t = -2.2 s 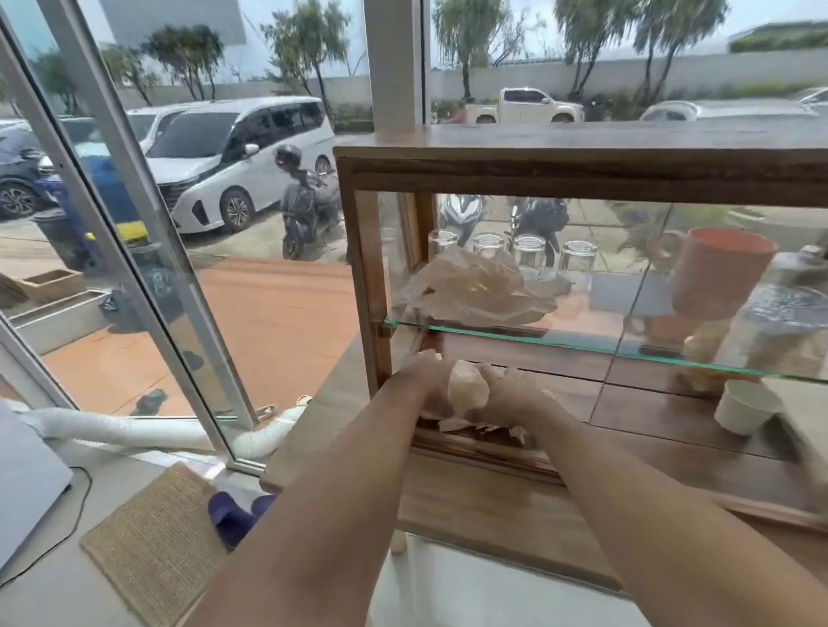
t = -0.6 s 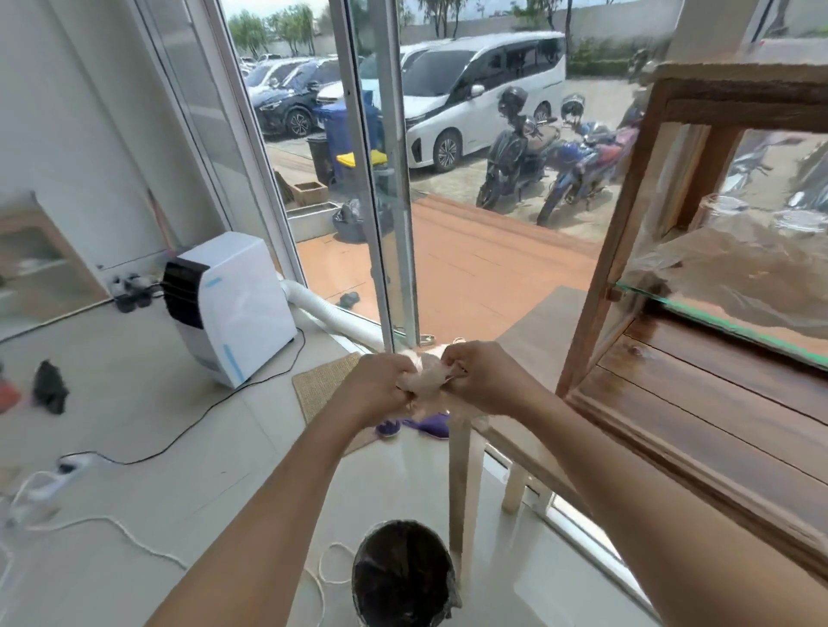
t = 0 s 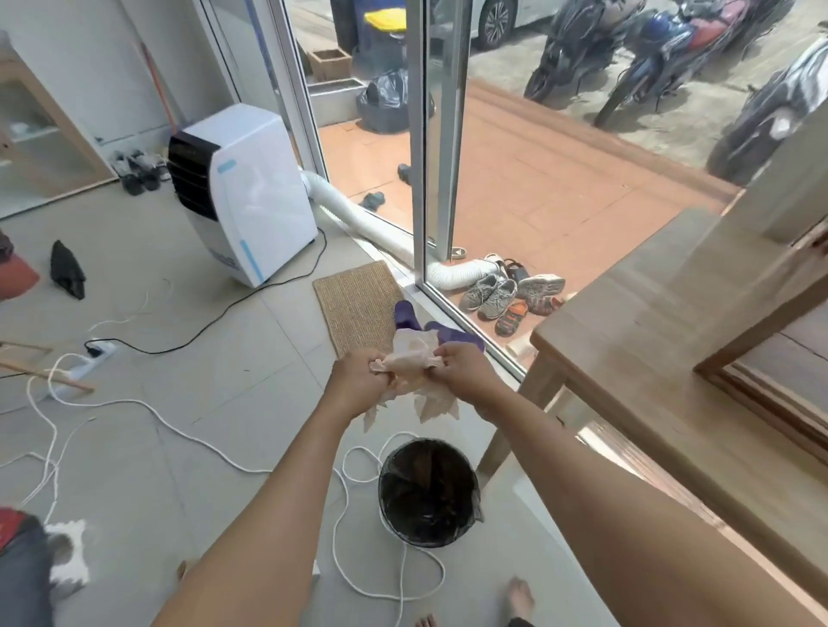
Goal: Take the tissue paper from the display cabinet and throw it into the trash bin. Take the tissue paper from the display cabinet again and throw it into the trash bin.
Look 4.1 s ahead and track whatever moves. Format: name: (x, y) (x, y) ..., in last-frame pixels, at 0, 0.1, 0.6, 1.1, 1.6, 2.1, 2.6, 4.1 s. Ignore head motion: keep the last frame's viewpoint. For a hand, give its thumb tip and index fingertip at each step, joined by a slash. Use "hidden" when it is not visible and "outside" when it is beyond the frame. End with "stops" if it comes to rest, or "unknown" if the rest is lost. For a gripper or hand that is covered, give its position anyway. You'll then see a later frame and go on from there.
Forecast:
crumpled white tissue paper: (413, 368) (408, 378) (428, 462) (425, 477) (425, 485) (428, 500) stops
left hand: (389, 374)/(394, 381) (389, 388)/(392, 395) (411, 467)/(410, 476) (414, 477)/(418, 483) (417, 487)/(408, 469) (403, 417)/(400, 427) (477, 292)/(471, 305) outside
right hand: (427, 373)/(427, 374) (425, 387)/(424, 385) (426, 461)/(436, 457) (419, 473)/(430, 474) (428, 472)/(434, 457) (428, 411)/(426, 414) (519, 304)/(518, 316) outside

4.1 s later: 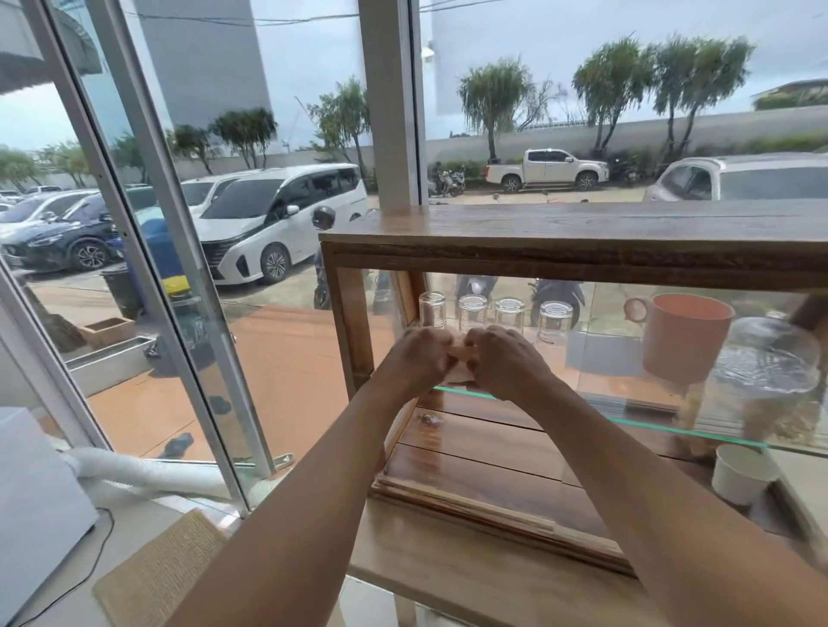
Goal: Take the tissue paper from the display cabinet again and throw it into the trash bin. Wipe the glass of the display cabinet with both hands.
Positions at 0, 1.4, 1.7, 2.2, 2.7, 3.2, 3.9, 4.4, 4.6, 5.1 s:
crumpled white tissue paper: (459, 361) (153, 552) outside outside outside outside outside outside outside hidden
left hand: (453, 355)/(450, 362) (131, 531)/(143, 522) (105, 619)/(111, 609) outside outside outside outside (110, 580)/(112, 569) (123, 528)/(122, 504) (438, 427)/(426, 387)
right hand: (475, 364)/(471, 348) (179, 527)/(152, 524) (146, 600)/(123, 582) outside outside outside outside (163, 591)/(172, 575) (192, 538)/(195, 513) (486, 434)/(486, 396)

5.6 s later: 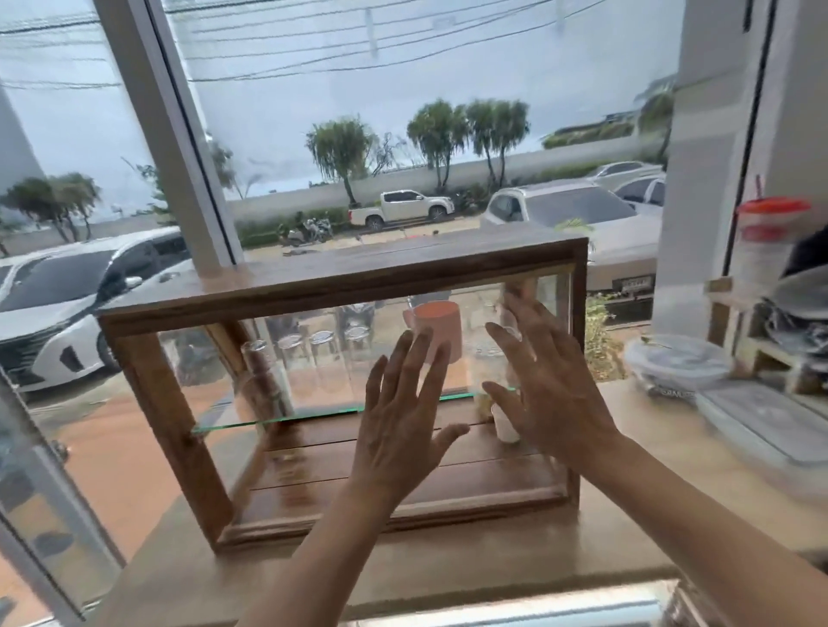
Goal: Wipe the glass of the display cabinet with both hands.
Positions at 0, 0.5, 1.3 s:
left hand: (466, 427)/(439, 343) (447, 434)/(426, 339) (291, 449)/(265, 363)
right hand: (490, 383)/(494, 325) (482, 404)/(484, 321) (340, 424)/(321, 348)

